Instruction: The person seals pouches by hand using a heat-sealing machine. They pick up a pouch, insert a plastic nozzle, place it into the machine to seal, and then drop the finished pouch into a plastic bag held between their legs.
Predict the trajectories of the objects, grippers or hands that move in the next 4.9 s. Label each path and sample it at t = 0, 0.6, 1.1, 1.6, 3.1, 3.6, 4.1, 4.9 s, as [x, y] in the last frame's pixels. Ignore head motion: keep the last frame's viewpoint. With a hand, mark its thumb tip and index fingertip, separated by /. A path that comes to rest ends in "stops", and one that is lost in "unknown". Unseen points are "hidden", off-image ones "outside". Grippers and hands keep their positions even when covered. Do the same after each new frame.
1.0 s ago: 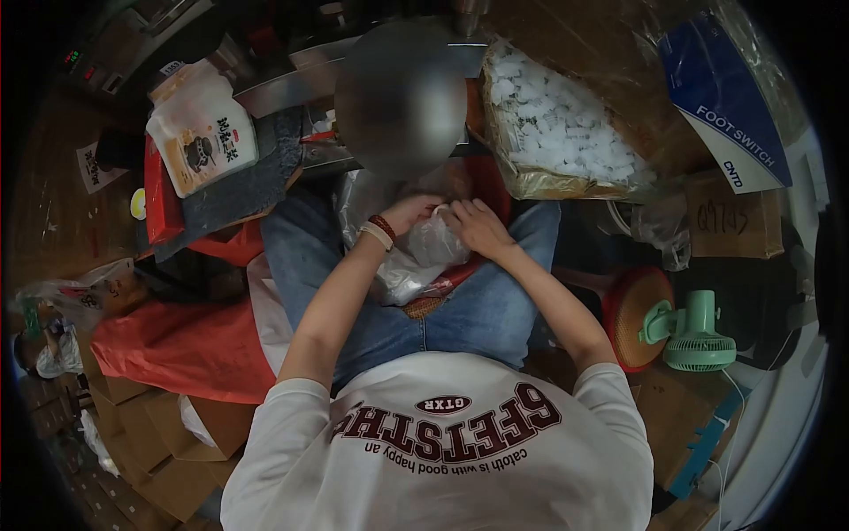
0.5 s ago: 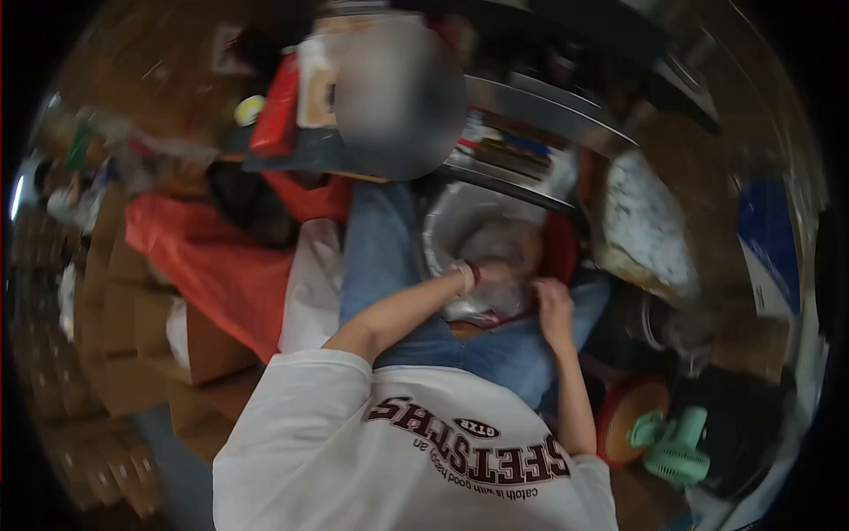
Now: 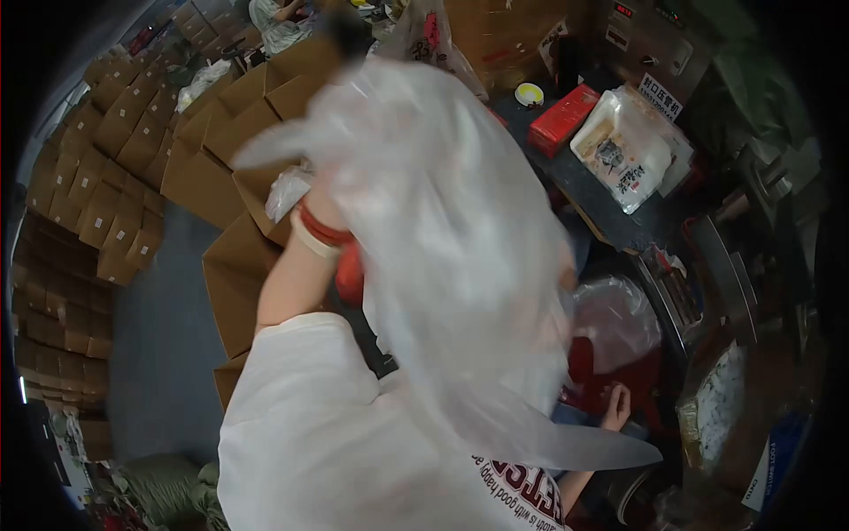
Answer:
filled translucent plastic bag: [444, 239] [287, 170] stops
empty clear plastic liner bag: [613, 323] [613, 323] [579, 330] [565, 328] [573, 345] [592, 353] [613, 345] [613, 345]
stack of printed white pouches: [626, 146] [626, 146] [626, 146] [626, 146] [626, 146] [626, 146] [616, 160] [619, 171]
left hand: [370, 116]/[396, 70] [379, 174]/[369, 186] [567, 276]/[560, 270] [560, 265]/[555, 265] [577, 302]/[565, 286] [607, 311]/[603, 301] [627, 106]/[605, 88] [640, 176]/[644, 150]
right hand: [622, 390]/[616, 385] [608, 394]/[604, 392] [611, 398]/[629, 411] [627, 393]/[635, 399] [638, 379]/[650, 378] [647, 375]/[652, 374] [631, 218]/[666, 216] [708, 379]/[714, 371]

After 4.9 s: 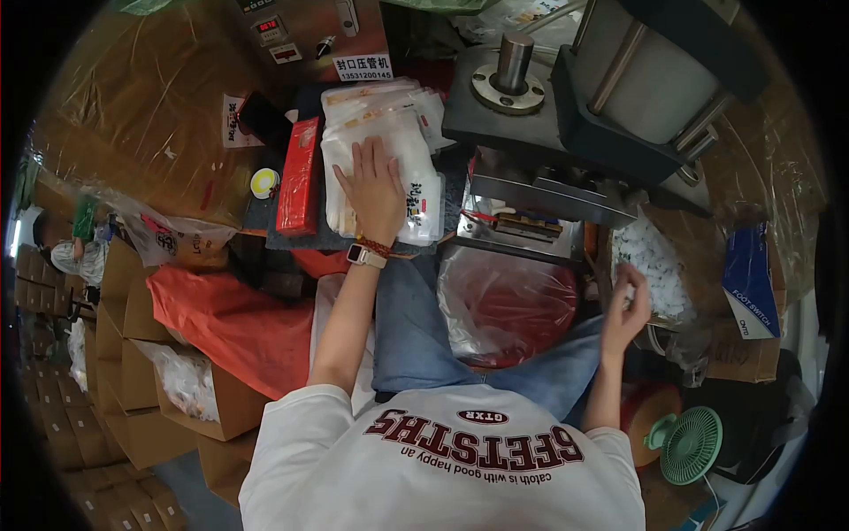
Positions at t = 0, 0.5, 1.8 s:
left hand: [396, 167]/[380, 140] [410, 266]/[422, 240] [411, 251]/[419, 232]
right hand: [611, 278]/[612, 266] [634, 266]/[640, 255] [484, 353]/[481, 336]

